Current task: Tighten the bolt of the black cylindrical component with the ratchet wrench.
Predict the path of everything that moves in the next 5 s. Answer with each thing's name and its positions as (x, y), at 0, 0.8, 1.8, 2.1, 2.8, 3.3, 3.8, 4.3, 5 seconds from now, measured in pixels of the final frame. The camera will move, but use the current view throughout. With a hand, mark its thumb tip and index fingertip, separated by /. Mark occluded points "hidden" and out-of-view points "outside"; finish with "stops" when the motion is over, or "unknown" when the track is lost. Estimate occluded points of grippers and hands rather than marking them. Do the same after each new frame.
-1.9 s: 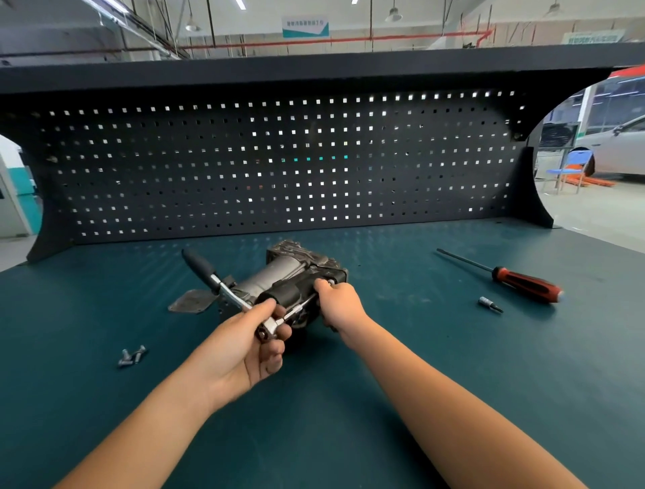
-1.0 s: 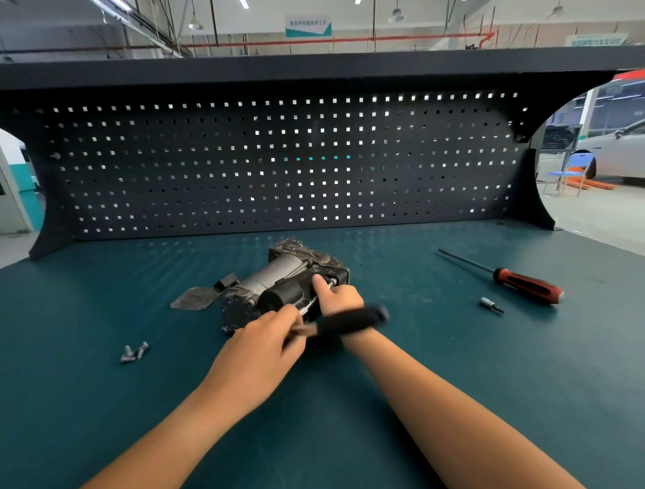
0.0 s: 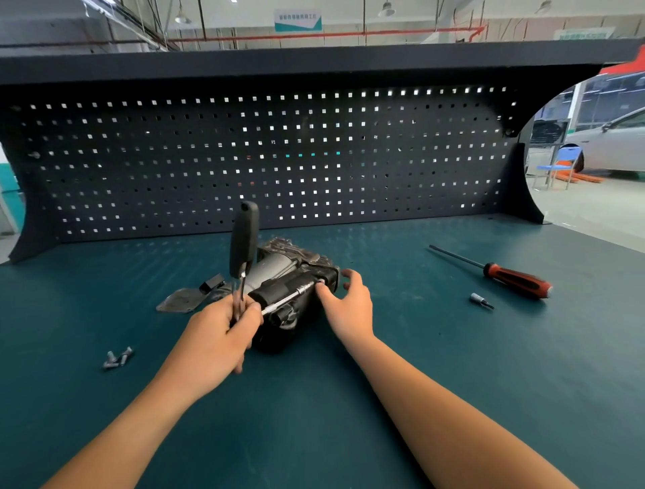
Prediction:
ratchet wrench with black handle and extension bar: (241, 285) (256, 308) (245, 301) (250, 300) (254, 299) (253, 292) (271, 288) (271, 290) (275, 293)
left hand: (253, 303)/(252, 321) (269, 312)/(268, 331) (268, 305)/(276, 321) (271, 304)/(279, 321) (275, 306)/(282, 323) (271, 305)/(275, 326) (284, 301)/(275, 325) (285, 301)/(274, 325) (288, 300)/(281, 331)

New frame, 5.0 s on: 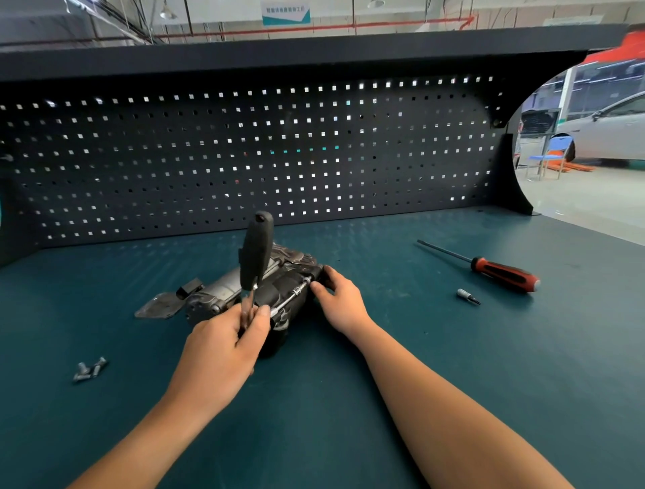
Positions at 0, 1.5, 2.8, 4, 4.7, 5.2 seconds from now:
ratchet wrench with black handle and extension bar: (249, 297) (267, 307) (217, 282) (281, 303) (226, 274) (225, 275)
air compressor assembly with black and silver cylinders: (268, 290) (254, 287) (258, 282) (254, 283) (263, 283) (261, 283)
left hand: (262, 304)/(257, 337) (279, 312)/(270, 322) (251, 288)/(261, 293) (288, 309)/(281, 286) (255, 278)/(254, 301) (254, 280)/(259, 301)
right hand: (312, 280)/(323, 264) (291, 280)/(304, 305) (298, 281)/(303, 298) (327, 279)/(330, 293) (296, 273)/(314, 294) (295, 279)/(307, 297)

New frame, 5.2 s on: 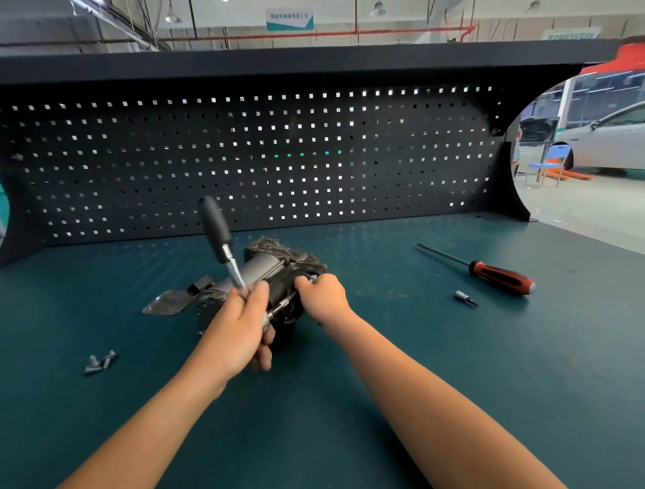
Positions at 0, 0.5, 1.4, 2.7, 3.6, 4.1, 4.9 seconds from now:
ratchet wrench with black handle and extension bar: (234, 272) (251, 274) (219, 281) (210, 295) (216, 305) (209, 312) (212, 302)
left hand: (262, 278)/(266, 298) (279, 292)/(276, 301) (267, 300)/(255, 303) (263, 290)/(270, 299) (265, 297)/(273, 311) (258, 294)/(263, 304) (275, 310)/(282, 296)
right hand: (299, 279)/(310, 296) (292, 274)/(313, 295) (325, 295)/(335, 276) (289, 321)/(302, 281) (303, 286)/(300, 290) (316, 305)/(301, 288) (265, 336)/(308, 282)

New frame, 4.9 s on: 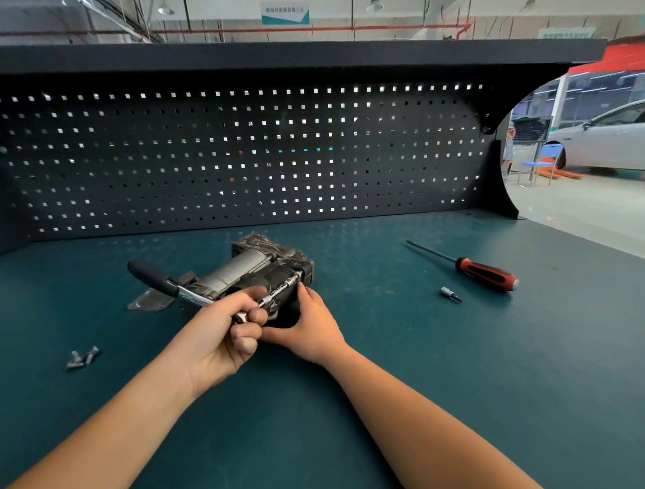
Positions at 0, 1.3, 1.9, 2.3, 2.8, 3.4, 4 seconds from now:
ratchet wrench with black handle and extension bar: (195, 297) (205, 294) (262, 279) (215, 308) (272, 263) (202, 302) (192, 299)
air compressor assembly with black and silver cylinders: (254, 279) (253, 278) (245, 261) (252, 279) (258, 294) (249, 281) (244, 279)
left hand: (259, 305)/(266, 291) (187, 235)/(175, 252) (304, 265)/(285, 285) (181, 244)/(175, 270) (306, 254)/(277, 269) (170, 241)/(168, 265) (164, 235)/(159, 258)
right hand: (249, 332)/(295, 278) (238, 326)/(293, 273) (239, 324)/(291, 273) (237, 330)/(304, 265) (241, 331)/(297, 265) (252, 331)/(310, 256) (301, 294)/(316, 265)

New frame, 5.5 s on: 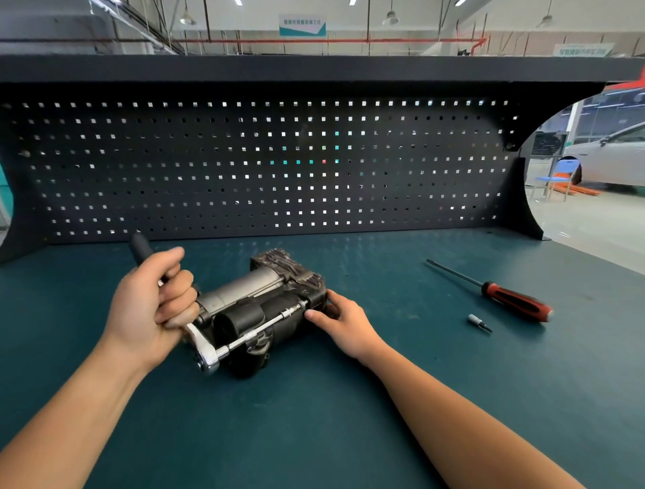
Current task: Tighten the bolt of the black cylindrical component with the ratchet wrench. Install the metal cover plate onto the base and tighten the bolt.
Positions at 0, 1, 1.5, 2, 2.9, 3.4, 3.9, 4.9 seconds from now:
ratchet wrench with black handle and extension bar: (190, 328) (187, 341) (245, 298) (184, 319) (69, 331) (108, 406) (82, 411) (82, 411)
air compressor assembly with black and silver cylinders: (259, 308) (255, 308) (277, 304) (259, 306) (250, 305) (249, 308) (250, 305) (244, 340)
left hand: (178, 250)/(162, 275) (169, 273)/(153, 294) (281, 291)/(244, 312) (207, 231)/(182, 258) (121, 217)/(119, 246) (157, 319)/(154, 327) (240, 330)/(231, 312) (191, 313)/(201, 321)
right hand: (305, 311)/(304, 296) (303, 312)/(305, 295) (304, 318)/(306, 301) (283, 332)/(327, 276) (234, 367)/(303, 285) (327, 291)/(329, 290) (305, 265)/(309, 277) (284, 274)/(304, 288)

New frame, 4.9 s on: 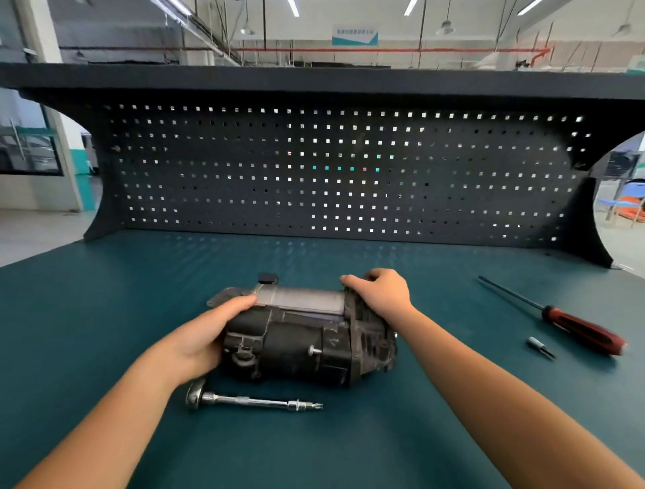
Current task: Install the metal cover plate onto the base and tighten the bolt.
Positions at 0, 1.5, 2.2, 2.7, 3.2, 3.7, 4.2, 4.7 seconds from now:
air compressor assembly with black and silver cylinders: (304, 332) (468, 311) (455, 301) (458, 292) (454, 279) (469, 270) stops
left hand: (263, 300)/(271, 309) (476, 306)/(527, 233) (459, 308)/(495, 216) (441, 298)/(426, 225) (458, 236)/(430, 193) (478, 199)/(450, 171) (414, 213)/(425, 221) (263, 314)/(235, 323)
right hand: (342, 274)/(359, 290) (593, 265)/(543, 256) (493, 204)/(469, 194) (476, 212)/(465, 193) (472, 176)/(466, 208) (471, 185)/(462, 195) (459, 181)/(463, 190) (463, 173)/(466, 190)

